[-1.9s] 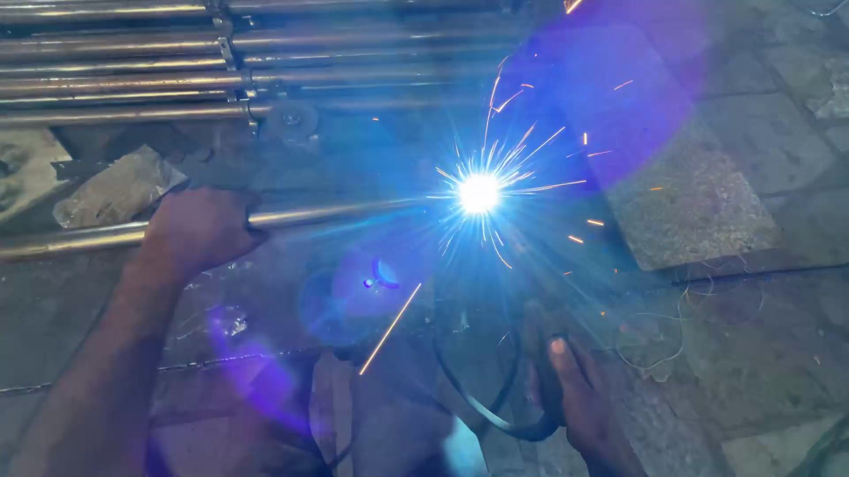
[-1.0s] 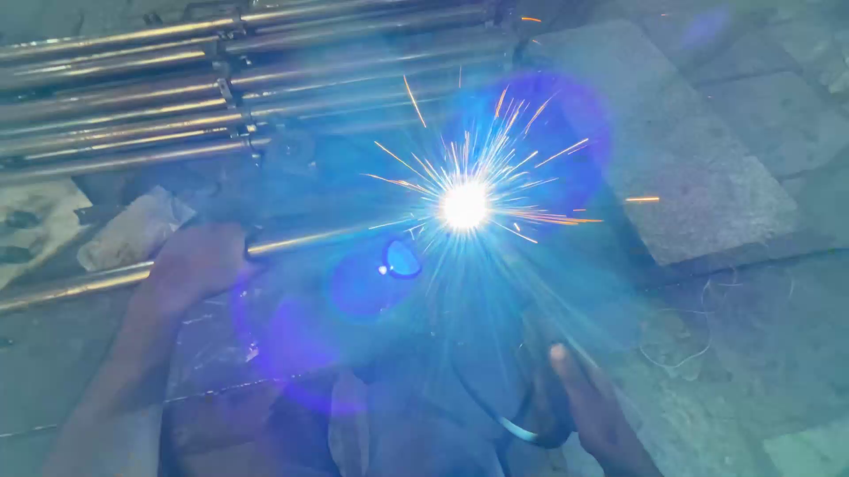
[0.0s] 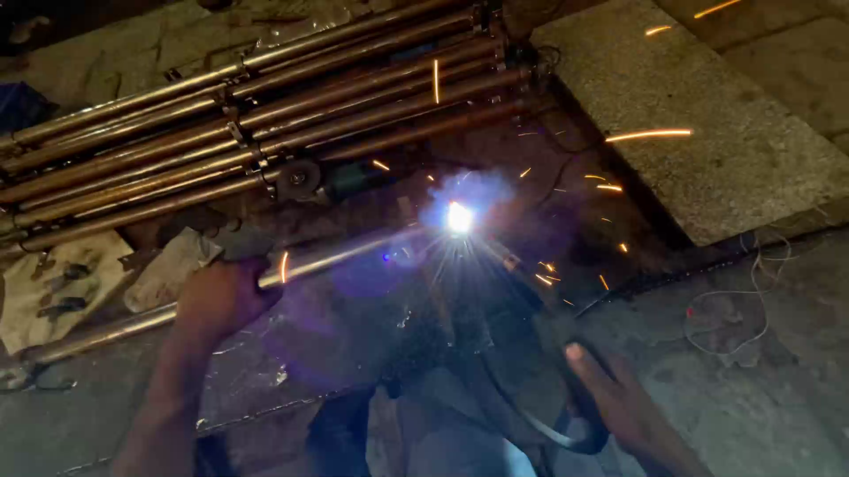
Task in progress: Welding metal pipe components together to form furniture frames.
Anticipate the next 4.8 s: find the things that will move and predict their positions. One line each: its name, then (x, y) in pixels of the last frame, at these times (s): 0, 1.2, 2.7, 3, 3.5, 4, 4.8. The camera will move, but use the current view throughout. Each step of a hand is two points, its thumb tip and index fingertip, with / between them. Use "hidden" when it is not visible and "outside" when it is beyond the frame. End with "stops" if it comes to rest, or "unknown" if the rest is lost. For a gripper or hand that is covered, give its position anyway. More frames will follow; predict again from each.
long steel pipe with end bracket: (268, 280) (255, 291) (261, 281) (266, 287) (268, 286) (244, 291) (245, 283)
MIG welding torch: (550, 325) (557, 311) (545, 358) (560, 342) (558, 336) (537, 334) (517, 323)
left hand: (276, 288)/(262, 273) (265, 294)/(249, 280) (274, 304)/(253, 297) (280, 297)/(262, 283) (266, 282)/(251, 280) (251, 294)/(236, 286) (242, 284)/(232, 277)
right hand: (573, 347)/(561, 369) (584, 326)/(570, 345) (565, 387)/(562, 387) (576, 377)/(555, 383) (575, 368)/(564, 402) (555, 369)/(542, 377) (529, 353)/(517, 348)

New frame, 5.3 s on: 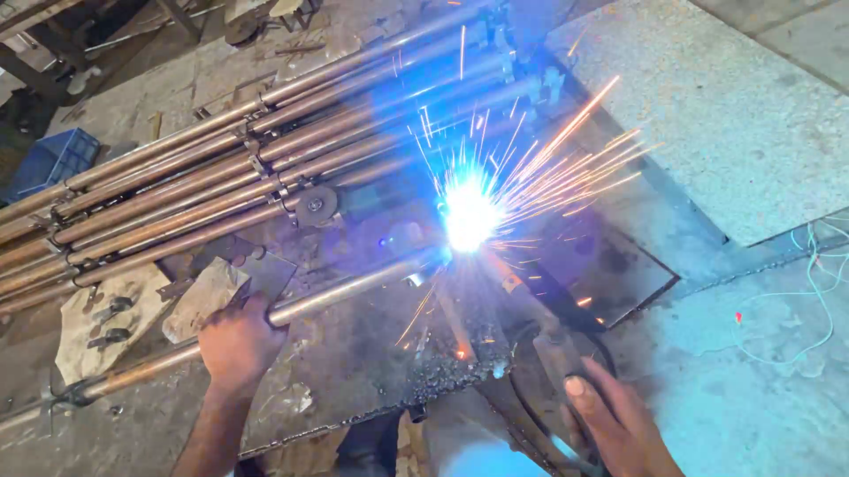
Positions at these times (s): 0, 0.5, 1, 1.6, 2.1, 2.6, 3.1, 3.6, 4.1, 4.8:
MIG welding torch: (554, 342) (553, 345) (556, 348) (555, 348) (559, 347) (566, 342) (585, 349) (597, 341) (606, 343) (606, 339)
left hand: (282, 311)/(266, 308) (271, 308)/(267, 304) (278, 317)/(261, 313) (275, 311)/(266, 307) (278, 312)/(268, 310) (280, 317)/(271, 302) (290, 310)/(278, 311) (289, 327)/(281, 313) (298, 321)/(285, 314) (301, 325)/(288, 313)
right hand: (576, 382)/(575, 367) (574, 383)/(573, 372) (574, 384)/(566, 375) (571, 384)/(567, 372) (580, 385)/(576, 371) (588, 374)/(584, 365) (606, 376)/(600, 410) (617, 381)/(598, 395) (627, 374)/(616, 414) (625, 376)/(610, 398)

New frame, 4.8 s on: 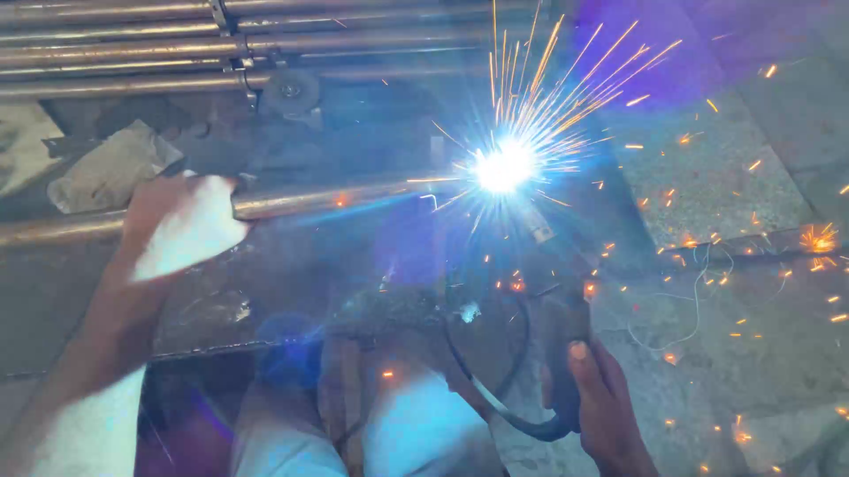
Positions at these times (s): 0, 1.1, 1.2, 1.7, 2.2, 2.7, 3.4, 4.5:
left hand: (256, 218)/(239, 200) (257, 224)/(242, 209) (257, 221)/(240, 214) (262, 224)/(239, 221) (257, 234)/(244, 219) (259, 214)/(241, 200) (258, 231)/(244, 205) (253, 229)/(236, 219)

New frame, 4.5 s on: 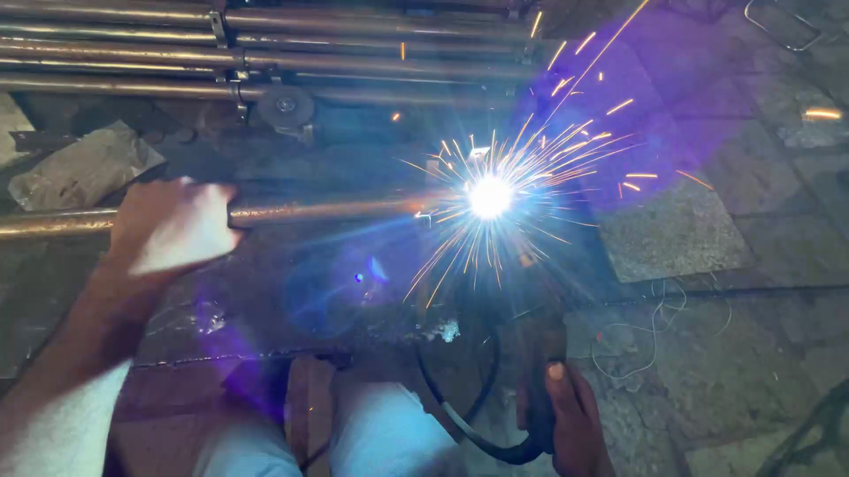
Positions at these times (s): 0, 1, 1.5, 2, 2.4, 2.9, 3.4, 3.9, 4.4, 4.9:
left hand: (236, 234)/(218, 224) (250, 230)/(231, 212) (244, 233)/(237, 211) (244, 233)/(224, 214) (239, 229)/(223, 216) (248, 233)/(233, 216) (243, 237)/(220, 212) (249, 233)/(229, 210) stops

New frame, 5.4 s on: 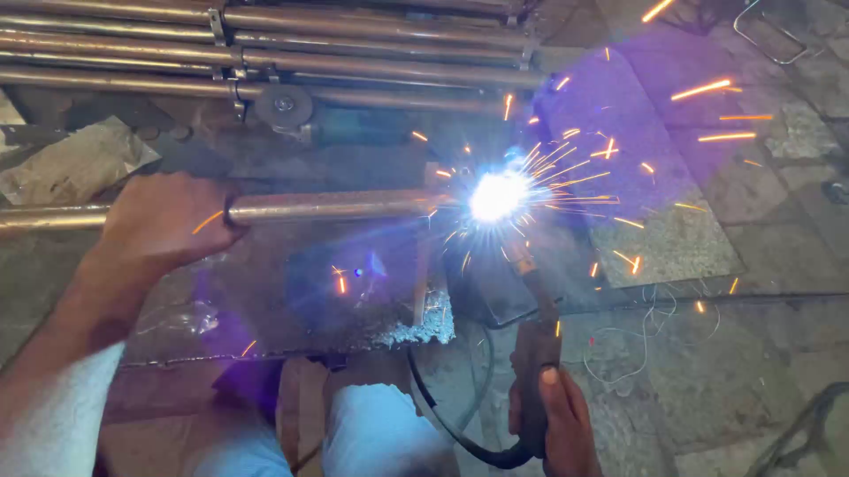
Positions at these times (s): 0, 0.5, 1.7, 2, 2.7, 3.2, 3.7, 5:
left hand: (242, 228)/(232, 211) (244, 230)/(236, 205) (242, 232)/(231, 216) (238, 237)/(230, 218) (240, 215)/(224, 198) (247, 228)/(227, 207) (244, 221)/(225, 213) (231, 234)/(217, 220)
right hand: (553, 370)/(517, 364) (553, 366)/(520, 366) (556, 363)/(543, 370) (552, 370)/(515, 364) (555, 364)/(523, 372) (552, 372)/(516, 365) (551, 367)/(522, 387) (548, 372)/(516, 379)

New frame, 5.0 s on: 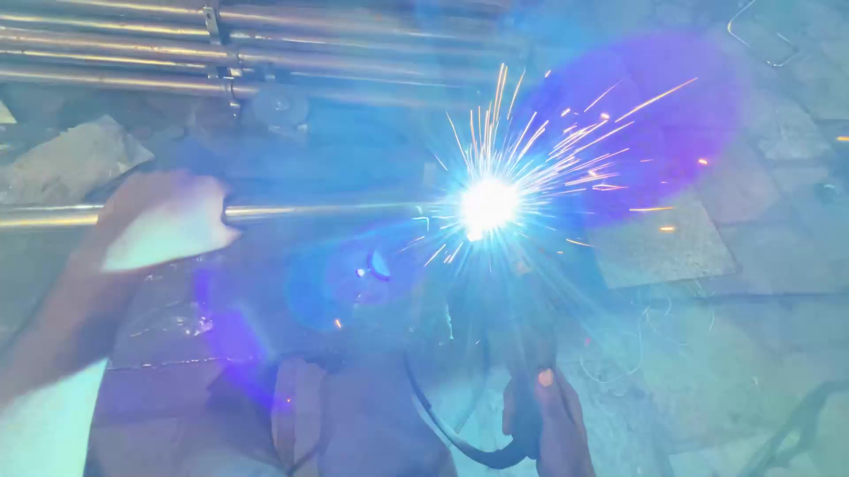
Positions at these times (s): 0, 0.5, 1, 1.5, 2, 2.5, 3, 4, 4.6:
long steel pipe with end bracket: (237, 212) (237, 209) (238, 211) (242, 208) (235, 212) (236, 220) (238, 219) (218, 204) (213, 202)
MIG welding torch: (536, 333) (536, 335) (533, 336) (533, 339) (524, 346) (521, 350) (523, 351) (488, 342) (528, 327)
left hand: (232, 231)/(218, 218) (237, 231)/(217, 215) (241, 234)/(222, 223) (243, 234)/(231, 213) (245, 221)/(220, 200) (239, 239)/(230, 211) (240, 234)/(221, 217) (226, 224)/(211, 197) (226, 221)/(217, 193)
right hand: (549, 369)/(517, 376) (548, 370)/(517, 376) (543, 372)/(513, 377) (544, 378)/(528, 376) (536, 378)/(502, 374) (538, 383)/(505, 357) (545, 388)/(509, 360) (511, 370)/(499, 373) (545, 348)/(523, 380)

